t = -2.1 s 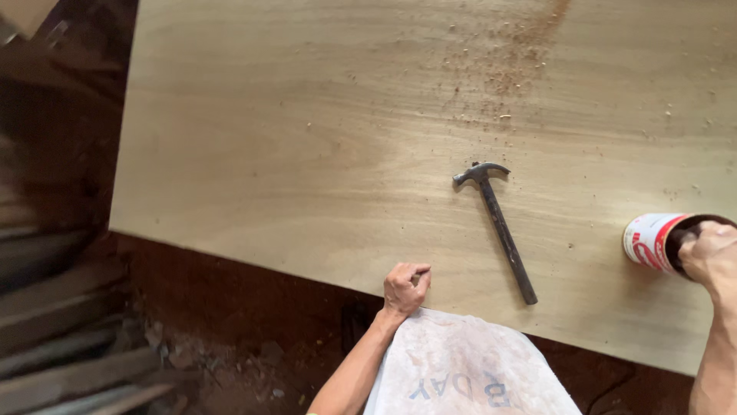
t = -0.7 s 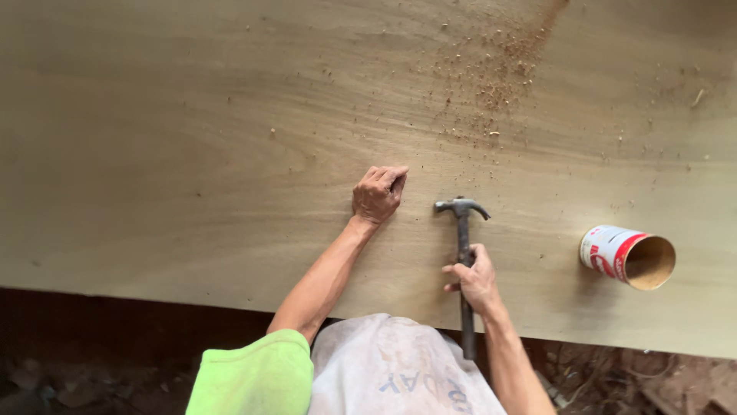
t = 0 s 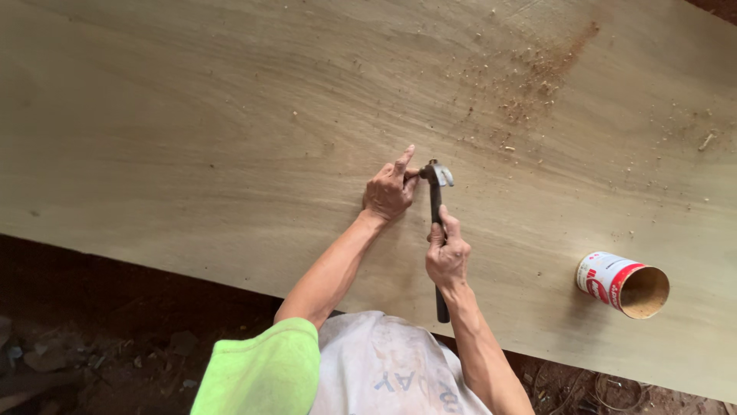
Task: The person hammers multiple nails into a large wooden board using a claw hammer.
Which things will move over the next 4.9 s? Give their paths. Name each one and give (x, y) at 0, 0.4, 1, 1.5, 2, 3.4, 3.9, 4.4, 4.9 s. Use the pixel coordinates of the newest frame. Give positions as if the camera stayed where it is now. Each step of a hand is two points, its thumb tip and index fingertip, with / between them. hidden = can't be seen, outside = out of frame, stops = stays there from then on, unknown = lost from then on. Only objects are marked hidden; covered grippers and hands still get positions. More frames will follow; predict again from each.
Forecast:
claw hammer with dark handle: (438, 221) (444, 221) (449, 216) (433, 228) (518, 271) (489, 247) (489, 247) (468, 277) (471, 118)
small metal nail: hidden hidden hidden hidden hidden (490, 236) (467, 222) (442, 34) (443, 30)
left hand: (416, 180)/(410, 148) (405, 174)/(405, 148) (399, 176)/(402, 153) (399, 175)/(400, 158) (385, 211)/(383, 197) (479, 239)/(483, 214) (461, 226)/(477, 201) (439, 35)/(440, 32) (440, 30)/(440, 2)
right hand: (435, 228)/(441, 210) (436, 230)/(444, 213) (437, 229)/(443, 213) (430, 232)/(434, 216) (522, 276)/(523, 270) (496, 235)/(492, 236) (472, 223)/(468, 227) (459, 278)/(471, 269) (464, 107)/(483, 87)

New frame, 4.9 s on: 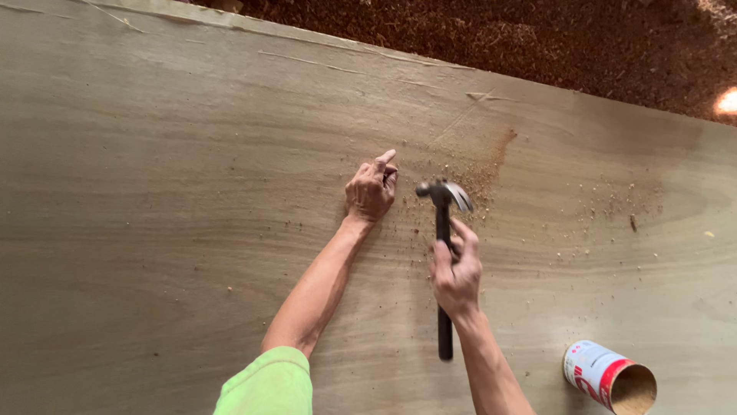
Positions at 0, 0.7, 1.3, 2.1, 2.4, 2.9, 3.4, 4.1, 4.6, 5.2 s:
claw hammer with dark handle: (443, 248) (426, 212) (416, 211) (419, 213) (449, 288) (449, 347) (449, 347) (449, 347) (449, 347) (416, 328)
small metal nail: hidden hidden hidden hidden hidden hidden hidden (595, 371) (475, 344) (378, 96)
left hand: (394, 170)/(390, 149) (381, 163)/(381, 137) (377, 161)/(380, 140) (380, 154)/(379, 132) (403, 176)/(386, 146) (392, 392)/(385, 367) (404, 398)/(405, 392) (427, 371)/(431, 363) (475, 357)/(478, 345) (375, 98)/(376, 92)
right hand: (439, 246)/(449, 224) (421, 210)/(427, 188) (408, 203)/(415, 184) (413, 202)/(424, 179) (447, 282)/(449, 261) (587, 355)/(587, 359) (577, 344)/(580, 346) (603, 367)/(602, 368) (473, 340)/(471, 344) (423, 311)/(434, 296)

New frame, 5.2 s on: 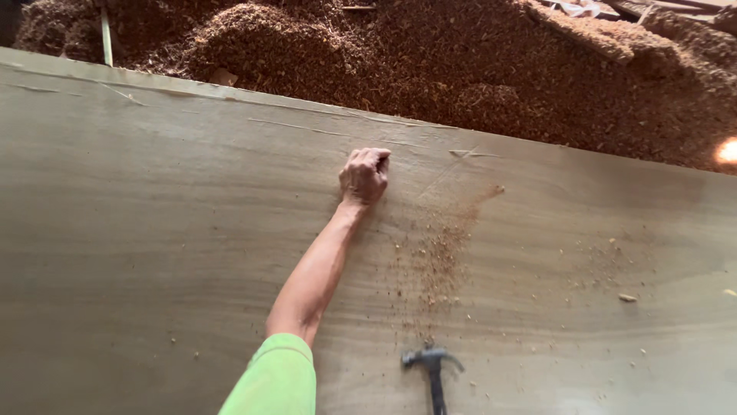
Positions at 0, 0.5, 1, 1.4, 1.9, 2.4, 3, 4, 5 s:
claw hammer with dark handle: (438, 398) (414, 202) (411, 195) (420, 185) (418, 187) (421, 220) outside outside outside
left hand: (385, 157)/(386, 152) (386, 153)/(380, 128) (369, 153)/(367, 120) (369, 152)/(370, 123) (370, 151)/(368, 124) (374, 155)/(377, 135) (408, 399)/(406, 356) outside outside/(430, 394)
right hand: (445, 377)/(455, 360) (413, 204)/(421, 181) (409, 194)/(414, 173) (417, 196)/(427, 175) (416, 190)/(423, 173) (417, 224)/(421, 208) outside outside outside

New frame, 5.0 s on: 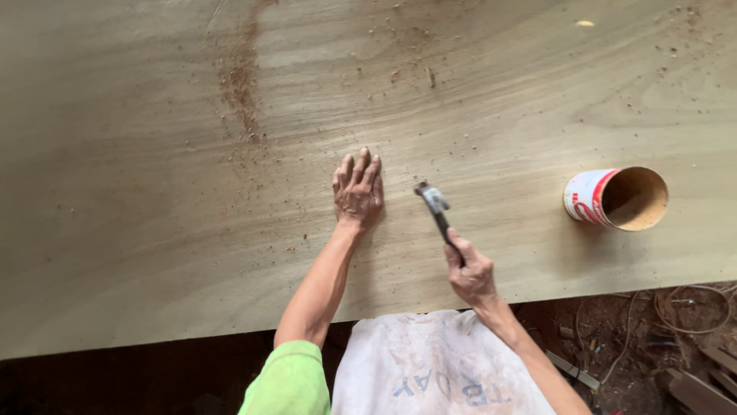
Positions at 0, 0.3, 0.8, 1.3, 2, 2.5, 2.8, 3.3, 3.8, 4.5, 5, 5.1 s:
claw hammer with dark handle: (449, 236) (428, 235) (422, 236) (419, 236) (487, 228) (487, 228) (487, 228) (487, 228) (487, 228) (426, 243) (421, 246) (419, 245)
small metal nail: hidden hidden hidden hidden hidden hidden hidden hidden (431, 258) (386, 204) stops
left hand: (382, 176)/(379, 157) (376, 177)/(373, 158) (369, 178)/(367, 162) (371, 179)/(368, 166) (405, 264)/(378, 245) (403, 258)/(380, 247) (396, 258)/(379, 248) (393, 265)/(383, 255) (429, 264)/(427, 244) (384, 207)/(383, 202) (384, 206)/(379, 194) (385, 207)/(377, 192)
right hand: (448, 248)/(451, 233) (429, 246)/(430, 231) (422, 249)/(424, 233) (423, 246)/(424, 231) (637, 181)/(634, 189) unknown

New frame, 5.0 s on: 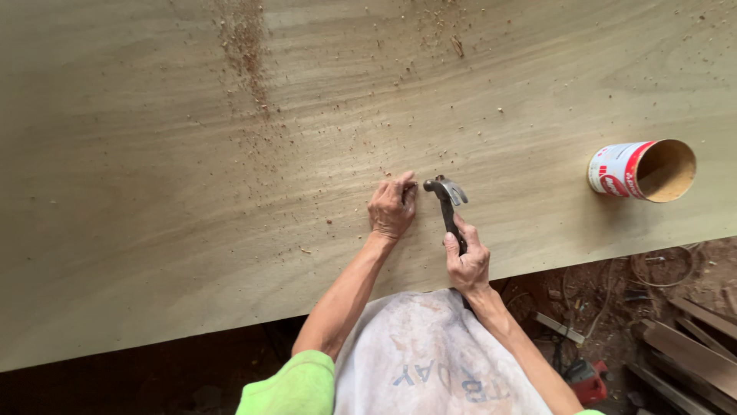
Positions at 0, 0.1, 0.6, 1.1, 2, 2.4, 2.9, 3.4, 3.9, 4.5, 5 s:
claw hammer with dark handle: (454, 228) (453, 228) (448, 226) (442, 229) (447, 224) (469, 235) (514, 228) (514, 228) (514, 228) (514, 228) (450, 247)
left hand: (413, 185)/(410, 173) (414, 186)/(408, 170) (413, 187)/(404, 164) (405, 187)/(404, 168) (401, 186)/(400, 168) (406, 213)/(400, 188) (403, 246)/(392, 218) (415, 250)/(415, 246) (468, 248)/(462, 233) (398, 228)/(400, 218) (386, 220)/(378, 201)
right hand: (449, 234)/(456, 215) (450, 238)/(457, 219) (442, 234)/(448, 217) (437, 232)/(441, 217) (445, 231)/(448, 215) (469, 229)/(469, 212) (618, 189)/(614, 194) (627, 175)/(629, 182) (529, 223)/(528, 231) (474, 219)/(481, 209) (445, 255)/(453, 235)

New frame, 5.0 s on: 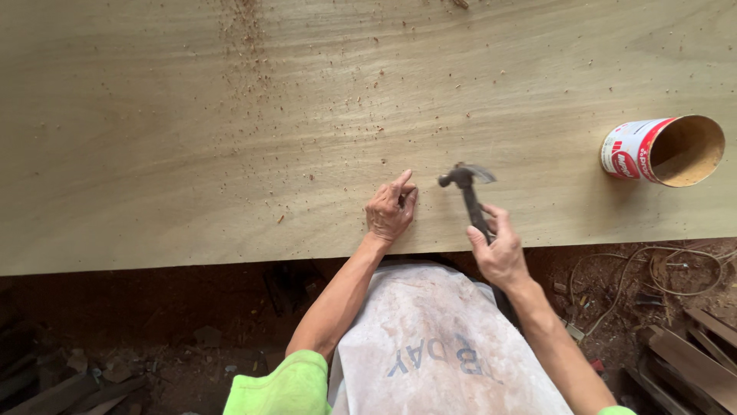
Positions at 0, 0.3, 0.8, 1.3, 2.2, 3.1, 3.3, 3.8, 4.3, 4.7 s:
claw hammer with dark handle: (479, 221) (447, 225) (452, 230) (450, 231) (455, 227) (575, 238) stops
left hand: (413, 191)/(407, 170) (411, 190)/(403, 167) (402, 186)/(395, 167) (401, 187)/(397, 170) (411, 191)/(398, 171) (394, 175)/(388, 169) (391, 186)/(386, 180) (443, 186)/(439, 182) (453, 204)/(447, 194) (500, 219)/(504, 209)
right hand: (473, 229)/(482, 210) (445, 232)/(447, 213) (449, 234)/(453, 220) (447, 235)/(445, 222) (451, 233)/(453, 217) (660, 194)/(664, 196) (663, 188)/(667, 190) (621, 135)/(626, 136) (692, 175)/(695, 172) (506, 219)/(504, 211)

